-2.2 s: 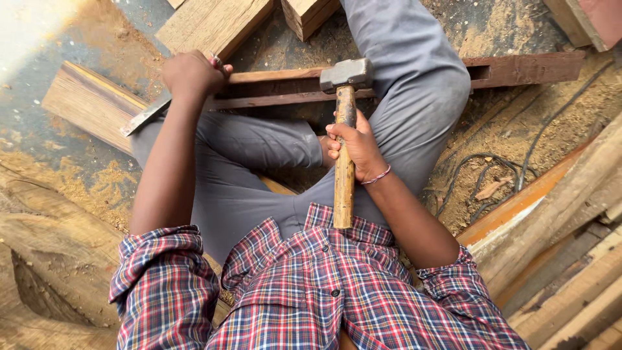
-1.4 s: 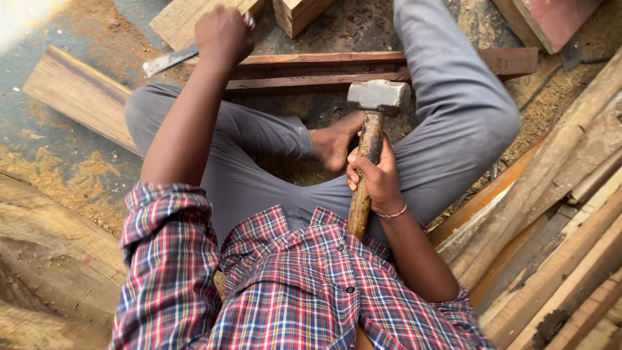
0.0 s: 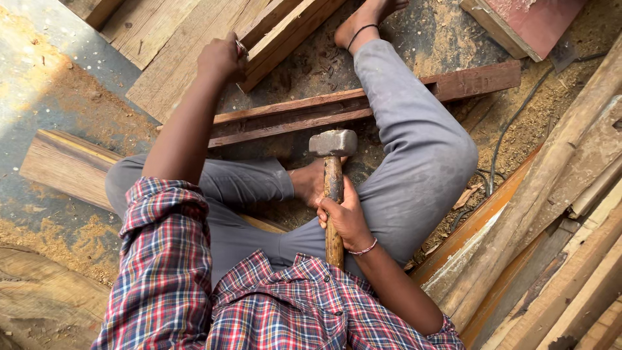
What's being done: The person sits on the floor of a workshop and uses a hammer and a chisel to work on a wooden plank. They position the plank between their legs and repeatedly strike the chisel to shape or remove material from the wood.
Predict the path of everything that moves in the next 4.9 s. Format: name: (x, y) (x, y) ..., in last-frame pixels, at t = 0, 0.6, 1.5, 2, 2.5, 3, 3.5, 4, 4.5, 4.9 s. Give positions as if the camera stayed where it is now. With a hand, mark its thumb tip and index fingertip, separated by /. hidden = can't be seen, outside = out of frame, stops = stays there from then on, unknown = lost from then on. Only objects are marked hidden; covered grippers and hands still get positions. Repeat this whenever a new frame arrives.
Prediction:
sledge hammer with wooden handle: (333, 183) (332, 181) (329, 179) (330, 182) (360, 193) (414, 135) (431, 125) (429, 126) (421, 133) (306, 146)
metal chisel with red handle: (239, 47) (186, 61) (225, 42) (196, 91) (170, 122) (239, 129) (242, 119) (228, 115) (235, 115) (235, 116)
pale wooden block: (287, 39) (281, 58) (275, 58) (268, 76) stops
left hand: (242, 76)/(233, 47) (248, 62)/(244, 49) (237, 47)/(227, 38) (256, 72)/(246, 70) (197, 97)/(180, 125) (289, 109)/(271, 120) (296, 102)/(276, 112) (276, 89)/(261, 102) (257, 89)/(254, 86) (261, 93)/(253, 102)
right hand: (319, 201)/(326, 181) (316, 201)/(323, 181) (316, 197)/(321, 178) (317, 199)/(323, 176) (350, 208)/(347, 179) (399, 150)/(404, 123) (430, 134)/(424, 119) (426, 135)/(423, 119) (396, 139)/(420, 100) (294, 162)/(298, 143)

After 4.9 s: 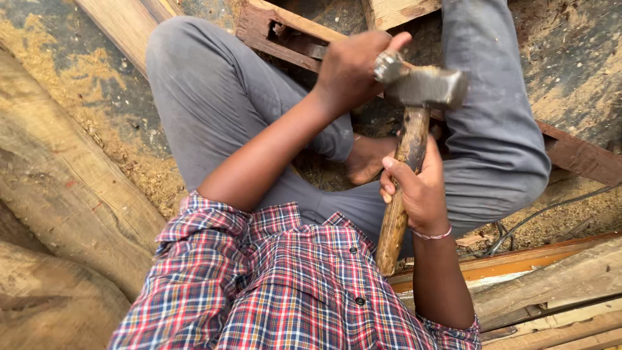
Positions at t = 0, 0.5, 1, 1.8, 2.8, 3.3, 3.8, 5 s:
sledge hammer with wooden handle: (411, 151) (529, 194) (468, 197) (485, 172) (554, 220) (421, 171) (405, 152) (459, 168)
metal chisel with red handle: (352, 58) (347, 63) (352, 67) (347, 59) (347, 64) (343, 64) (343, 60) (329, 56)
left hand: (405, 52)/(385, 55) (415, 56)/(388, 67) (410, 77)/(390, 69) (405, 66)/(393, 61) (411, 70)/(390, 70) (385, 84)/(382, 71) (382, 79)/(381, 69) (370, 75)/(367, 66)
right hand: (387, 160)/(402, 138) (454, 179)/(498, 157) (439, 205)/(464, 170) (470, 179)/(477, 154) (531, 201)/(567, 187) (394, 185)/(413, 152) (398, 161)/(421, 142) (444, 174)/(454, 154)

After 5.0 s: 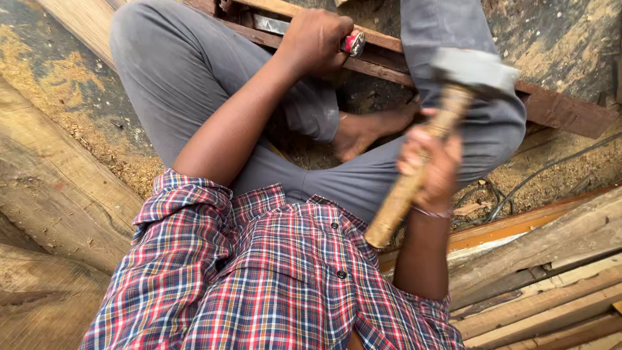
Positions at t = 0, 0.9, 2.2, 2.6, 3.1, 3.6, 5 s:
sledge hammer with wooden handle: (439, 128) (454, 141) (513, 175) (512, 175) (505, 171) (547, 186) (397, 119)
metal chisel with red handle: (299, 31) (292, 31) (286, 19) (333, 46) (327, 51) (334, 47) (326, 44)
left hand: (343, 47)/(339, 38) (337, 45)/(332, 36) (333, 37)/(337, 25) (380, 62)/(379, 50) (381, 69)/(359, 62) (379, 61)/(377, 54) (373, 60)/(369, 53)
right hand: (425, 136)/(434, 115) (431, 141)/(445, 123) (489, 178)/(504, 161) (494, 175)/(505, 159) (491, 164)/(502, 152) (528, 180)/(549, 171) (381, 126)/(394, 112)

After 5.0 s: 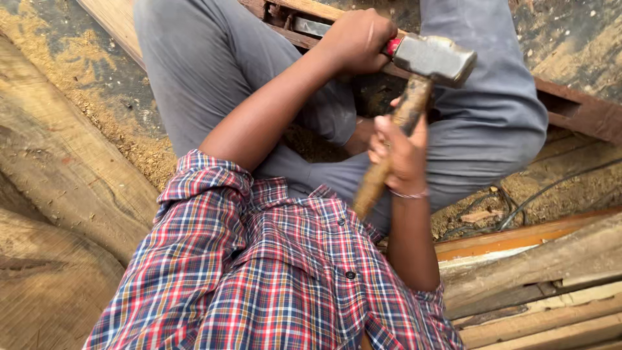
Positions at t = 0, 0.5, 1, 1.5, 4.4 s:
sledge hammer with wooden handle: (405, 115) (590, 237) (412, 126) (590, 205) (385, 118)
metal chisel with red handle: (338, 35) (336, 40) (329, 35) (328, 36) outside
left hand: (386, 54)/(382, 46) (383, 57)/(376, 51) (370, 55)/(369, 48) (370, 53)/(370, 46) (264, 17)/outside
right hand: (388, 121)/(403, 107) (548, 179)/(578, 167) (399, 130)/(406, 115) (491, 158)/(515, 147) (370, 110)/(378, 97)

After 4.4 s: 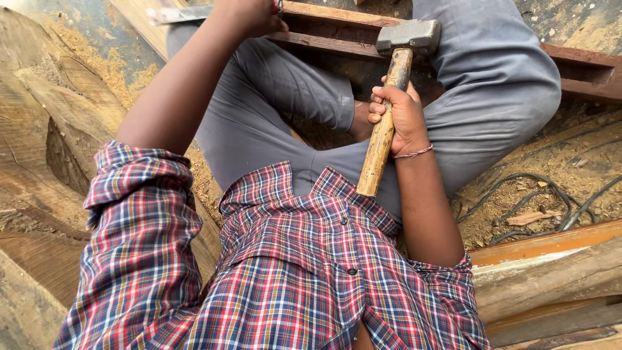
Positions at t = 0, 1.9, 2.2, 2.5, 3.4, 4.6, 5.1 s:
sledge hammer with wooden handle: (395, 97) (383, 87) (423, 30) (300, 4) (294, 42) (484, 100) (481, 100)
metal chisel with red handle: (206, 13) outside outside outside outside (311, 10) (272, 5)
left hand: (284, 28)/(271, 15) outside outside outside outside outside outside
right hand: (378, 89)/(386, 79) (363, 93)/(379, 68) (349, 45)/outside (281, 43)/outside (279, 68)/(281, 30) (457, 107)/(475, 88) (453, 111)/(471, 89)

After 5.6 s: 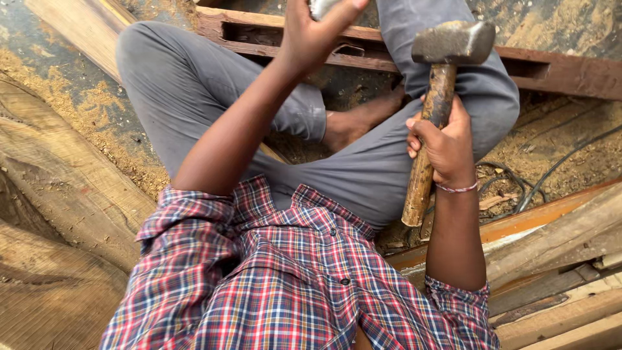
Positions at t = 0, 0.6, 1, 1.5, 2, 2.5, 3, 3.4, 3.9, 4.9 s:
sledge hammer with wooden handle: (436, 107) (439, 111) (437, 109) (436, 108) (436, 110) (438, 108) (439, 106) (447, 104) (452, 100) (446, 98)
metal chisel with red handle: (321, 10) (292, 21) (279, 40) (291, 46) (276, 17) (304, 15) (348, 4) (324, 42) (322, 45) (311, 35)
left hand: (350, 5)/(348, 7) (348, 40)/(351, 28) (330, 69)/(369, 45) (338, 67)/(365, 49) (329, 44)/(341, 28) (349, 45)/(347, 44) (343, 31)/outside (378, 61)/(379, 48) (376, 57)/(369, 49) (364, 40)/(353, 22)
right hand: (411, 122)/(426, 101) (413, 121)/(430, 103) (414, 121)/(430, 104) (411, 120)/(426, 104) (412, 121)/(428, 99) (413, 121)/(428, 98) (414, 120)/(430, 97) (421, 119)/(435, 99) (426, 117)/(439, 98) (421, 117)/(435, 96)

